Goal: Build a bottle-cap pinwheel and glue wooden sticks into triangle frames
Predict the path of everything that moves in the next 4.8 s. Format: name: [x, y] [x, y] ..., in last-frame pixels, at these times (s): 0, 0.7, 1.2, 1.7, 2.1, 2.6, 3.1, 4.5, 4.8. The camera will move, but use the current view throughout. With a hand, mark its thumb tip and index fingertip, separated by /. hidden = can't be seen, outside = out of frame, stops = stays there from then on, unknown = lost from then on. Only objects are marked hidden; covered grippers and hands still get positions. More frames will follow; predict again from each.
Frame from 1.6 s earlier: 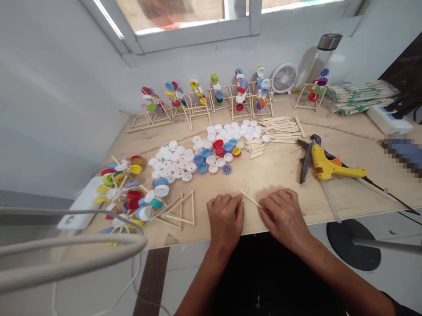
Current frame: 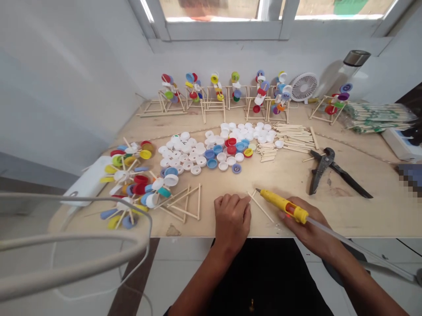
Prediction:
yellow hot glue gun: [285, 205] [281, 204] [281, 205] [281, 204] [284, 205] [285, 208] hidden [333, 186] [333, 186]
thin wooden stick: [261, 208] [261, 208] [261, 208] [261, 208] [261, 208] [261, 208] [261, 208] [259, 203] [269, 197]

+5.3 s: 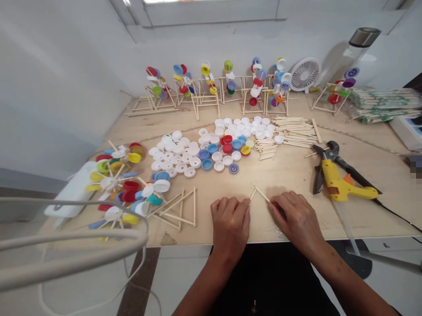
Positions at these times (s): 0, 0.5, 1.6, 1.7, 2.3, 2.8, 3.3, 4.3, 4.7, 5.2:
right hand: [273, 204]/[272, 206] [271, 205]/[271, 207] [270, 206]/[271, 208] [269, 205]/[270, 208] [269, 203]/[271, 209] [269, 203]/[270, 208] [270, 202]/[271, 208] [270, 201]/[271, 207] [269, 201]/[271, 207] [282, 208]/[281, 210]

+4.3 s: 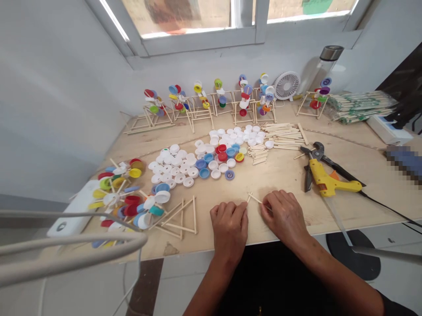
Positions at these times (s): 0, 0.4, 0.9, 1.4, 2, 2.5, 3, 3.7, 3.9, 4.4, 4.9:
thin wooden stick: hidden hidden hidden hidden hidden hidden hidden [260, 212] [253, 223] [254, 223] [259, 218]
left hand: [243, 211]/[248, 206] [243, 211]/[248, 205] [241, 213]/[246, 206] [231, 229]/[238, 225] [235, 228]/[243, 226] [232, 223]/[237, 220] [231, 223]/[236, 219] [232, 226]/[239, 219] [233, 231]/[241, 225] [239, 229]/[244, 231] [239, 229]/[243, 231]
right hand: [265, 202]/[267, 207] [264, 202]/[266, 208] [276, 207]/[276, 209] [285, 215]/[280, 214] [282, 221]/[278, 222] [302, 153]/[301, 157] [285, 145]/[287, 151] [270, 207]/[272, 215] [263, 219]/[267, 228] [261, 218]/[265, 225] [287, 216]/[285, 216]

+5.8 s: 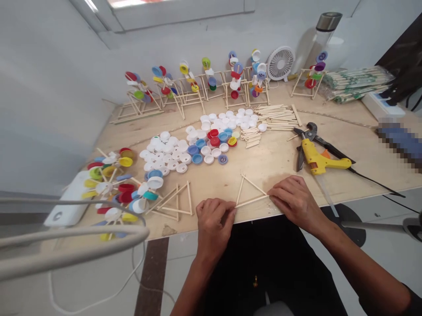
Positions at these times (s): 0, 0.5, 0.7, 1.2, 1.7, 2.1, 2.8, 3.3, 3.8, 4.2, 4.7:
yellow hot glue gun: [320, 162] [320, 162] [320, 162] [320, 162] [320, 162] [320, 162] [320, 162] [320, 162] [316, 160] [315, 160] [336, 161]
thin wooden stick: [252, 201] [252, 201] [252, 201] [251, 201] [253, 201] [252, 201] [229, 191] [225, 188] [230, 178] [227, 183] [229, 178]
left hand: [232, 209]/[237, 210] [231, 210]/[235, 211] [231, 209]/[236, 209] [231, 209]/[237, 208] [231, 209]/[238, 208] [231, 210]/[236, 211] [214, 208]/[217, 207] [213, 207]/[216, 202] [236, 197]/[242, 186] [224, 194]/[226, 191] [232, 198]/[240, 190]
right hand: [273, 197]/[269, 197] [274, 197]/[270, 198] [274, 197]/[270, 198] [274, 198]/[269, 198] [273, 198]/[269, 198] [274, 198]/[269, 198] [278, 195]/[273, 191] [303, 188]/[296, 182] [330, 168]/[322, 155] [324, 165]/[318, 152] [329, 170]/[327, 163]

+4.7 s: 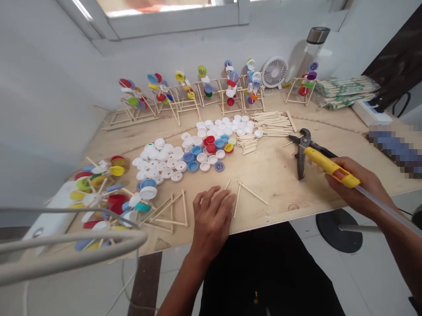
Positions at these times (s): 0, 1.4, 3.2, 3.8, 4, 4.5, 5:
yellow hot glue gun: [332, 168] [300, 217] hidden [265, 226] stops
left hand: [229, 207]/[238, 198] [258, 222]/[258, 199] [224, 209]/[237, 200] [231, 207]/[241, 205] [231, 207]/[240, 205] unknown
right hand: [326, 177]/[323, 169] [298, 225]/[299, 224] unknown

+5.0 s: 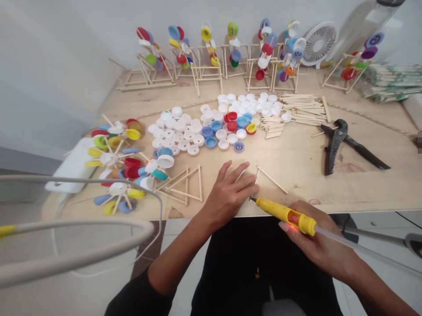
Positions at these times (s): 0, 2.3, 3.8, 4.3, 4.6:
yellow hot glue gun: [285, 214] hidden [363, 153] stops
thin wooden stick: hidden hidden [245, 183] [268, 209] [264, 198]
left hand: [249, 191]/[258, 191] [245, 189]/[258, 188] [236, 192]/[238, 198] [257, 213]/[258, 220] [241, 200]/[245, 200]

